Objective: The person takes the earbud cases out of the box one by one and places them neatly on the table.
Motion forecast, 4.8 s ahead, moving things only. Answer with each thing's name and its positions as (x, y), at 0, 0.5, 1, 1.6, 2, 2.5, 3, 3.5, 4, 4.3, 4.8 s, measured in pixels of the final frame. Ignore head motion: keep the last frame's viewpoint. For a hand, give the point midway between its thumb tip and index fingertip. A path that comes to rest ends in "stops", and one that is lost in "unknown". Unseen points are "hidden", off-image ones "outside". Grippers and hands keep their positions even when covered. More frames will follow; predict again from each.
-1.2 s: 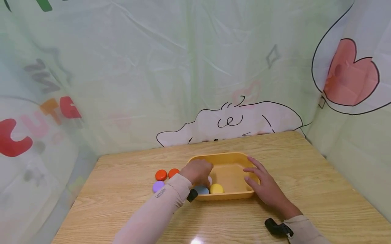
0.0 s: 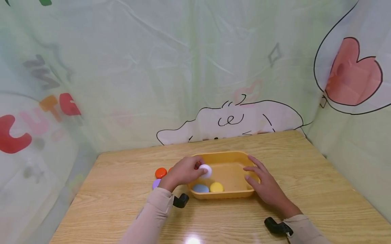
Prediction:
white round earbud case: (206, 171) (201, 167) (187, 167) (175, 172) (170, 176) (171, 179) (172, 181) (172, 182) (175, 184) stops
left hand: (215, 170) (208, 166) (195, 166) (183, 169) (177, 173) (179, 176) (179, 177) (179, 178) (178, 174) (188, 172) (204, 167)

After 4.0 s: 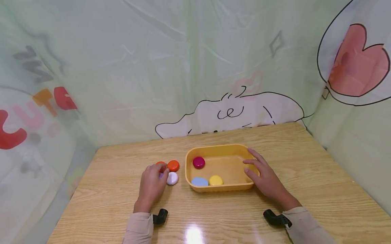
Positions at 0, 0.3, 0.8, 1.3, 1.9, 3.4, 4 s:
left hand: (178, 168) (187, 167) (203, 161) (212, 162) (218, 175) (223, 179) (224, 180)

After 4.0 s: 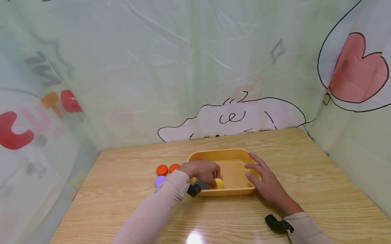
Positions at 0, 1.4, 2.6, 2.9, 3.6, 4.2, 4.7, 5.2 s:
yellow round earbud case: (219, 184) (194, 167) (160, 191) (157, 194) stops
left hand: (225, 183) (205, 165) (171, 187) (168, 189) (165, 189) (165, 182) (179, 170) (202, 163)

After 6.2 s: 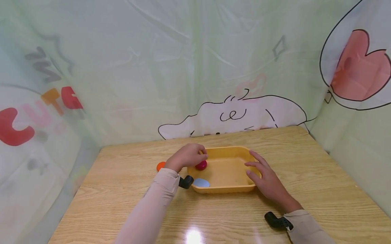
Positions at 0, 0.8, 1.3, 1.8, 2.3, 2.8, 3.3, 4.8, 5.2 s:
magenta round earbud case: (201, 165) (202, 166) (203, 167) (204, 170) (205, 171) (205, 172) (207, 172) (200, 170) (187, 169)
left hand: (216, 156) (211, 161) (211, 164) (211, 168) (212, 168) (211, 170) (217, 170) (208, 165) (195, 165)

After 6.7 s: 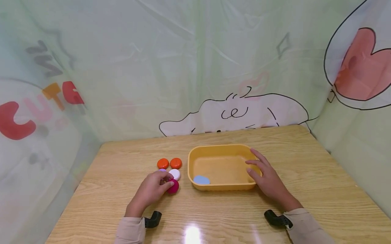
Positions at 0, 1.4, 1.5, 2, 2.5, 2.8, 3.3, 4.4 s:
left hand: (183, 182) (194, 176) (197, 176) (208, 174) (213, 174) (217, 176) (219, 174) (213, 181)

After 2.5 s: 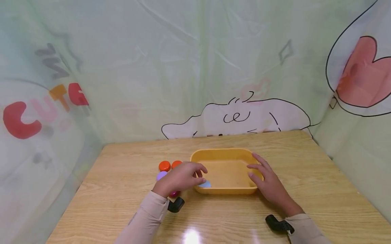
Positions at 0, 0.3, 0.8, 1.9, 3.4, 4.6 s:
light blue oval earbud case: (205, 184) (205, 184) (205, 184) (209, 184) (188, 172) (161, 200)
left hand: (215, 177) (218, 179) (221, 177) (215, 184) (194, 168) (168, 194)

